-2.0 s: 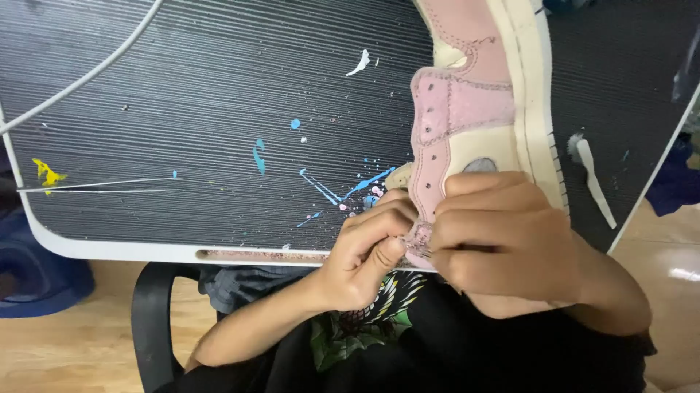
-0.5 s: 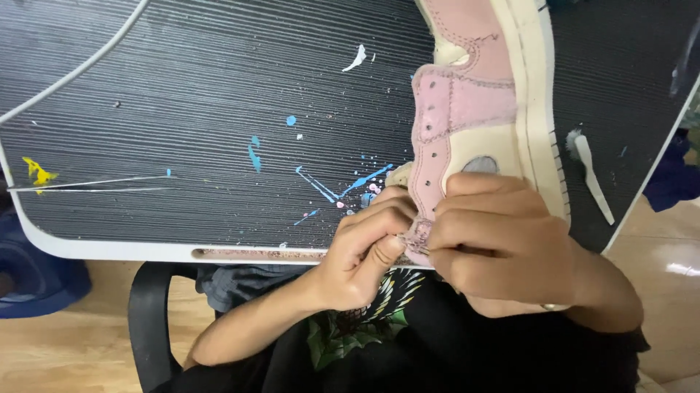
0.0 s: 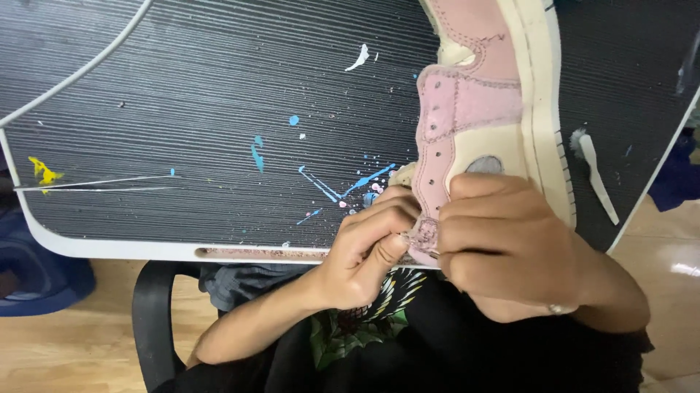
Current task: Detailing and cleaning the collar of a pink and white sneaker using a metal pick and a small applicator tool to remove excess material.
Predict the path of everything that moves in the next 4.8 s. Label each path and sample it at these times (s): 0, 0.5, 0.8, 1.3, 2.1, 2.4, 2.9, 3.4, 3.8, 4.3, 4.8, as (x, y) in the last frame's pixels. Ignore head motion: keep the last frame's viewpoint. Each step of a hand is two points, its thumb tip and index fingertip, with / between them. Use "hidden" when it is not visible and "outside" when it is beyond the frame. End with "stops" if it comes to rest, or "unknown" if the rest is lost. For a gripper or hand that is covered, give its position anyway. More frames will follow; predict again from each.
right hand: (441, 254)/(473, 272) (461, 266)/(475, 272) (430, 245)/(473, 267) (435, 242)/(463, 264) (491, 275)/(492, 273) (464, 249)/(487, 271) (514, 283)/(481, 270) (541, 295)/(480, 271) (446, 242)/(459, 262) (433, 243)/(463, 267) (452, 245)/(482, 267)

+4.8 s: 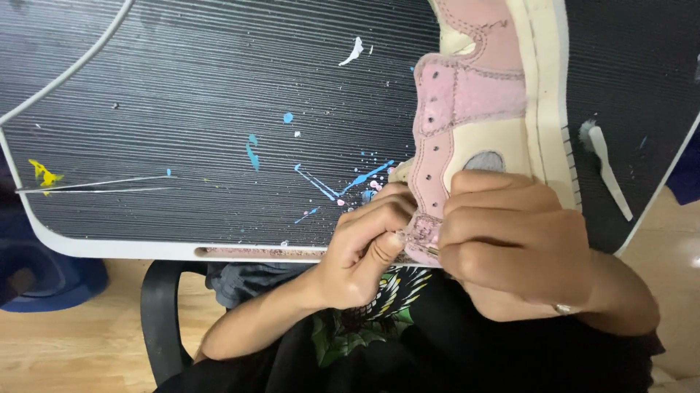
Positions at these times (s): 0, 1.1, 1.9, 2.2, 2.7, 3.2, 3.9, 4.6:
thin metal pick: (493, 277) (492, 278) (483, 278) (479, 280) (484, 277) (483, 279) (493, 284) (492, 277)
right hand: (443, 248)/(477, 270) (429, 247)/(471, 267) (430, 250)/(445, 263) (426, 248)/(441, 262) (433, 249)/(445, 264) (429, 248)/(445, 266) (444, 254)/(478, 278) (436, 248)/(452, 261)

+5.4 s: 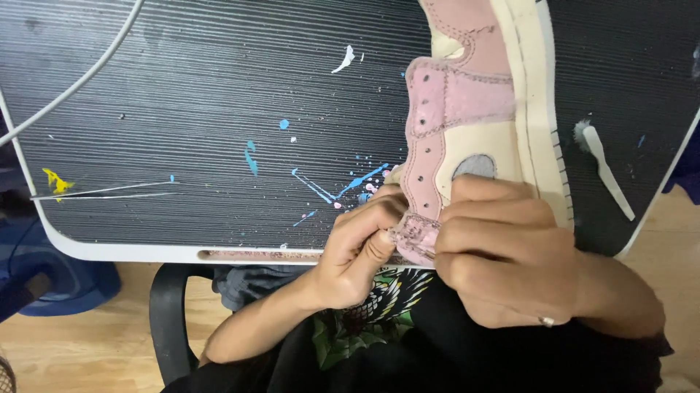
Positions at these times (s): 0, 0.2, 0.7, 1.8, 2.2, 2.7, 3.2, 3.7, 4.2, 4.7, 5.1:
right hand: (486, 297)/(455, 270) (511, 297)/(448, 259) (441, 260)/(438, 260) (477, 278)/(441, 258) (504, 298)/(439, 254) (523, 305)/(450, 264) (509, 290)/(458, 270) (531, 302)/(445, 262) (561, 309)/(442, 267) (479, 254)/(447, 262) (473, 284)/(442, 267)

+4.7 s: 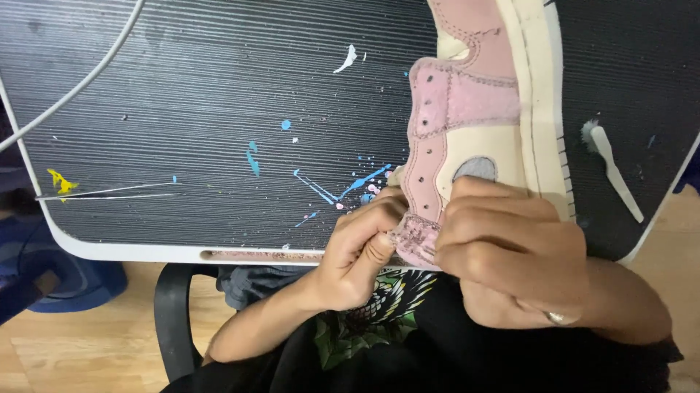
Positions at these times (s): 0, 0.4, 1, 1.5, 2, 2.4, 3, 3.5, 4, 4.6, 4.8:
thin metal pick: (489, 281) (478, 287) (481, 280) (482, 281) (482, 280) (485, 278) (474, 285) (477, 286) (478, 282) (490, 280) (482, 284)
right hand: (483, 265)/(451, 269) (476, 295)/(446, 274) (508, 305)/(439, 263) (467, 279)/(438, 261) (481, 295)/(443, 260) (436, 249)/(439, 258) (442, 280)/(431, 266) (470, 308)/(436, 266) (443, 278)/(433, 262) (519, 312)/(447, 273) (484, 295)/(447, 269)

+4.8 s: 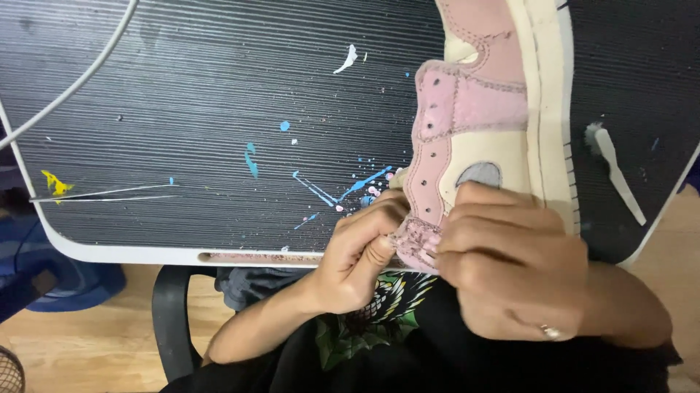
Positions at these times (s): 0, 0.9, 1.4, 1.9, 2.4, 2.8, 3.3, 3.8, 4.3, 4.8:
thin metal pick: (487, 291) (483, 288) (486, 291) (495, 293) (488, 297) (497, 287) (493, 297) (540, 289) (672, 81) (672, 81)
small white toothbrush: (615, 174) (615, 174) (615, 174) (615, 174) (615, 174) (615, 174) (615, 174) (615, 174) (615, 174) (608, 195)
left hand: (391, 241)/(397, 252) (390, 240)/(397, 252) (389, 241)/(399, 251) (391, 238)/(397, 250) (391, 236)/(399, 248) (390, 236)/(400, 248) (389, 237)/(401, 247) (391, 237)/(414, 235) (388, 228)/(399, 219) (387, 220)/(403, 218)
right hand: (490, 306)/(449, 274) (435, 265)/(461, 279) (486, 299)/(455, 277) (512, 316)/(457, 281) (458, 287)/(455, 276) (514, 321)/(451, 263) (444, 264)/(460, 276) (517, 242)/(493, 250) (678, 156)/(696, 105) (604, 194)/(610, 194)

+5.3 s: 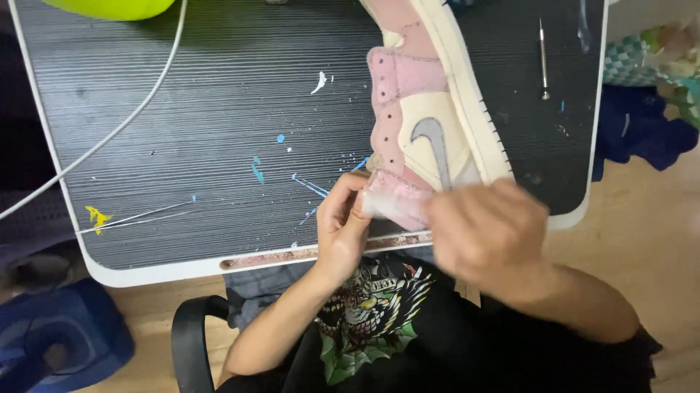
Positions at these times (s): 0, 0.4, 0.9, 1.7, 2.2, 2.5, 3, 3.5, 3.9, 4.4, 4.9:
small white toothbrush: (418, 211) (436, 197) (447, 185) (408, 212) (438, 158) (424, 215) (437, 234) (441, 226) (409, 217) (441, 184) (435, 164)
right hand: (445, 193)/(448, 227) (468, 185)/(461, 216) (483, 160)/(506, 224) (415, 180)/(454, 208) (433, 180)/(471, 195) (469, 191)/(464, 204) (481, 211)/(490, 243) (463, 210)/(487, 232) (443, 184)/(469, 215) (449, 193)/(453, 226) (417, 147)/(469, 171)

